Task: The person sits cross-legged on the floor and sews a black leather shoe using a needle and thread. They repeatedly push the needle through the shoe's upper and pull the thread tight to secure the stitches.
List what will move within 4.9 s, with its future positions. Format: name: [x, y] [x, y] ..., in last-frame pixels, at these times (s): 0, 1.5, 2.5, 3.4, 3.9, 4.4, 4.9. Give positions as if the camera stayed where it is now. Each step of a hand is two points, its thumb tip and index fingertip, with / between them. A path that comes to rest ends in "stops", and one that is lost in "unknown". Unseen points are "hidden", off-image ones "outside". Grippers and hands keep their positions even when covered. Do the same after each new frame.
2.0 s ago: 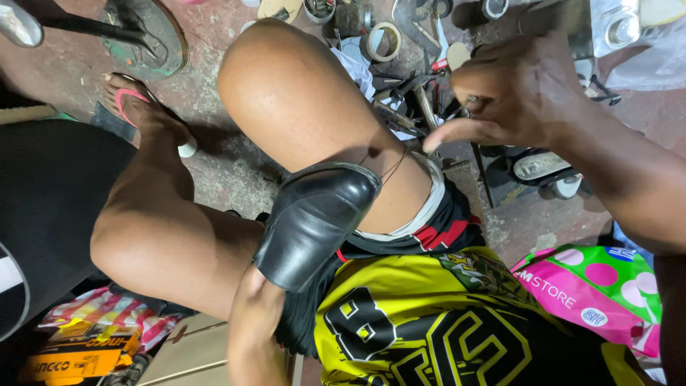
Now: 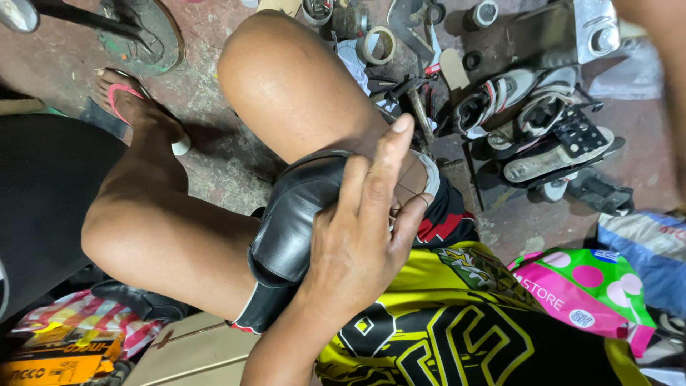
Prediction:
black leather shoe: [297, 220] [330, 184] [337, 181] [342, 176] [346, 167] [332, 189] [317, 201]
brass-handled sewing awl: hidden [408, 126] [418, 117] [428, 113] [427, 108] [409, 142] [392, 152]
black thread strand: [409, 193] [387, 132] hidden hidden hidden hidden hidden
left hand: [423, 200]/[393, 123] [335, 270]/[298, 247] [206, 373]/outside [263, 291]/[268, 303] [214, 329]/[213, 324] [303, 251]/[304, 256] [291, 243]/[306, 239]
right hand: [529, 23]/[532, 12] [387, 167]/[378, 99] [388, 163]/[383, 104] [400, 161]/[395, 103] [403, 156]/[400, 98] [390, 189]/[374, 107] [379, 210]/[346, 125]

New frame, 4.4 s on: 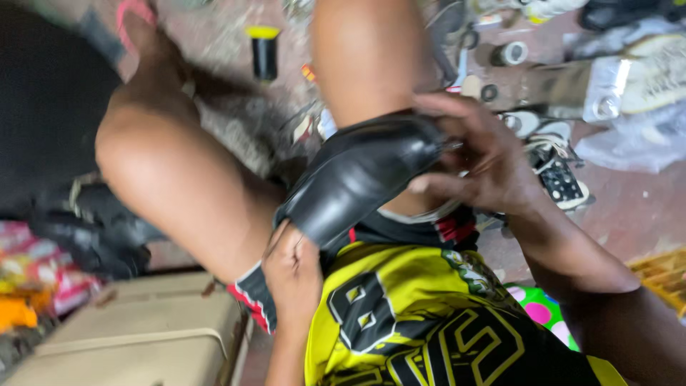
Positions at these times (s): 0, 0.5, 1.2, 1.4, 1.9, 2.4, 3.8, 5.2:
black leather shoe: [359, 177] [328, 188] [340, 193] [353, 194] [357, 194] [367, 178] [297, 236] [357, 184]
brass-handled sewing awl: [454, 146] [438, 152] [472, 165] [421, 174] [469, 132] [457, 107] hidden [439, 194]
black thread strand: hidden hidden hidden [394, 187] [261, 262] [256, 197] [432, 149] [432, 149]
left hand: [308, 235]/[307, 241] [294, 226]/[308, 225] [321, 231]/[328, 216] [334, 235]/[342, 232] [315, 254]/[289, 226] [425, 182]/[391, 120] [302, 273]/[293, 191] [431, 221]/[428, 148]
right hand: [421, 188]/[429, 103] [410, 205]/[399, 114] [434, 183]/[444, 189] [383, 178]/[406, 174] [441, 138]/[446, 154] [428, 105]/[435, 128] [355, 240]/[313, 229] [484, 211]/[450, 186]

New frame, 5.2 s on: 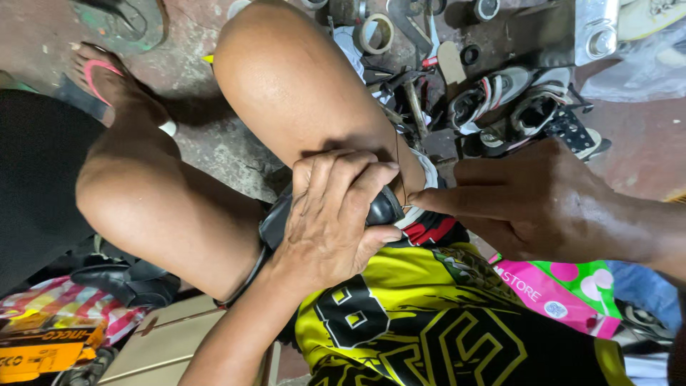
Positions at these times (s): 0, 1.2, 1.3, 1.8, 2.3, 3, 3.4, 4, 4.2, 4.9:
black leather shoe: [322, 214] [304, 227] [339, 225] [300, 196] [300, 193] [295, 191] [296, 195] [308, 176] [319, 178] [333, 174]
brass-handled sewing awl: [413, 206] hidden hidden hidden hidden hidden hidden [467, 176] stops
black thread strand: [400, 172] hidden hidden hidden hidden hidden hidden hidden hidden [280, 216]
left hand: [404, 239]/[388, 164] [394, 231]/[367, 163] [366, 242]/[318, 182] [253, 237]/[265, 221] [266, 254]/[283, 186] [284, 255]/[287, 181] [242, 226]/[274, 188] [205, 292]/[243, 253] [182, 280]/[173, 277] [225, 260]/[212, 259]
right hand: [464, 214]/[419, 199] [410, 204]/[418, 198] [414, 215]/[420, 212] [439, 190]/[426, 177] [433, 176]/[423, 169] [409, 183]/[408, 176] [408, 177]/[408, 149] [320, 244]/[299, 241] [347, 230]/[321, 231] [366, 208]/[343, 218]

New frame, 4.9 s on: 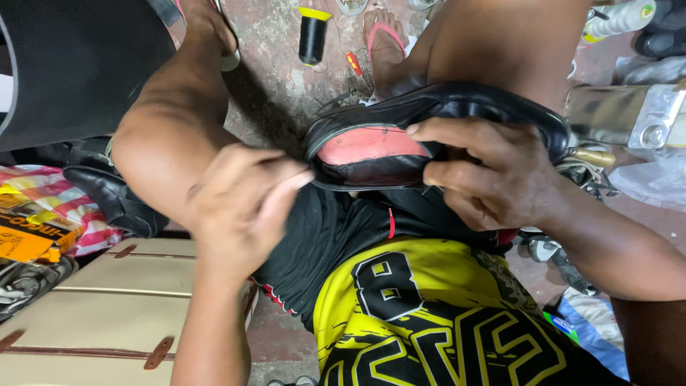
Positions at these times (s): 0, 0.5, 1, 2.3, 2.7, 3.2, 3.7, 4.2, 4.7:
black leather shoe: [434, 131] [436, 145] [455, 133] [431, 136] [416, 135] [384, 161] [384, 149] [376, 144] [376, 142]
brass-handled sewing awl: [592, 157] [592, 157] [592, 157] [592, 157] [592, 157] [537, 158] [504, 160] [494, 154] [488, 155]
black thread strand: [384, 145] [393, 148] [401, 151] hidden hidden hidden hidden hidden hidden
left hand: [300, 175]/[293, 167] [295, 155]/[312, 90] [204, 185]/[204, 180] [339, 221]/[342, 221] [365, 180]/[363, 181] [368, 179]/[375, 170] [372, 174]/[379, 165] [376, 154]/[385, 144] [375, 153]/[384, 145]
right hand: [447, 177]/[431, 174] [457, 184]/[456, 186] [464, 178]/[465, 177] [409, 206]/[403, 199] [390, 221]/[384, 208] [533, 156]/[531, 123] [516, 171]/[517, 160] [509, 162]/[509, 149] [501, 167]/[504, 152]

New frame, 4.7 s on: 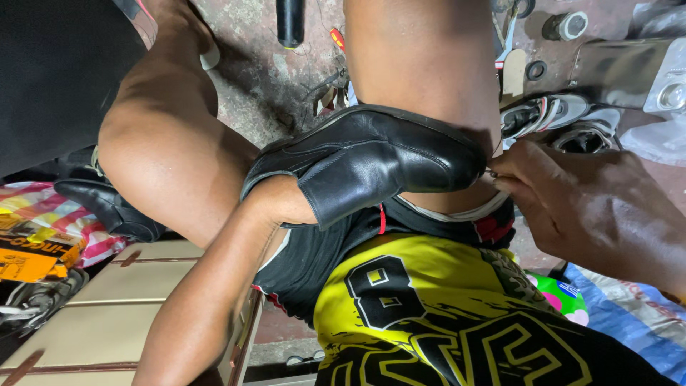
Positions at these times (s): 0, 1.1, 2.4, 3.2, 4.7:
black leather shoe: [367, 161] [366, 163] [347, 183] [410, 184] [390, 190]
brass-handled sewing awl: [493, 173] [531, 168] [656, 126] [621, 153] hidden
black thread strand: hidden hidden [495, 158] [530, 184] [499, 198]
left hand: [366, 174]/[376, 162] [340, 191]/[351, 179] [262, 237]/[257, 218] [525, 199]/[535, 188] [522, 222]/[578, 117]
right hand: [508, 185]/[511, 167] [498, 188]/[516, 155] [527, 153]/[625, 122] [524, 189]/[596, 160] [589, 77]/[580, 73]

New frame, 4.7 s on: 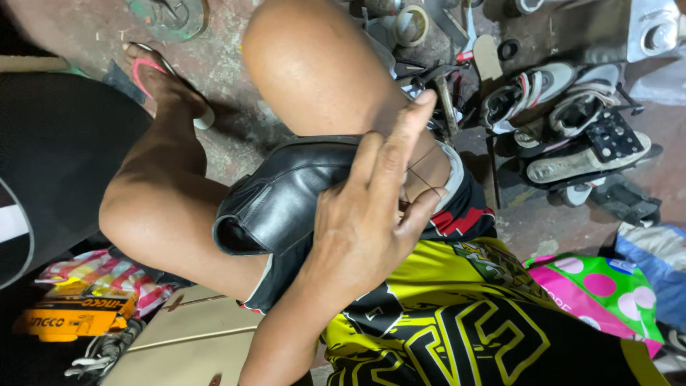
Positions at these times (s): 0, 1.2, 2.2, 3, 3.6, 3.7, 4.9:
black leather shoe: [292, 195] [288, 203] [315, 187] [330, 159] [310, 189] [308, 191] [309, 208]
brass-handled sewing awl: hidden [483, 133] hidden [442, 122] [435, 163] [439, 168] [394, 212]
black thread strand: [423, 180] [403, 145] hidden hidden hidden hidden [217, 288]
left hand: [435, 197]/[416, 97] [236, 259]/[229, 247] [280, 246]/[249, 287] [232, 264]/[230, 250] [266, 239]/[249, 262] [264, 238]/[247, 261] [291, 249]/[288, 246]
right hand: [489, 48]/[481, 47] [472, 155]/[462, 94] [394, 188]/[396, 124] [404, 164]/[418, 100] [402, 211]/[391, 122] [412, 219]/[394, 123] [370, 207]/[391, 201]

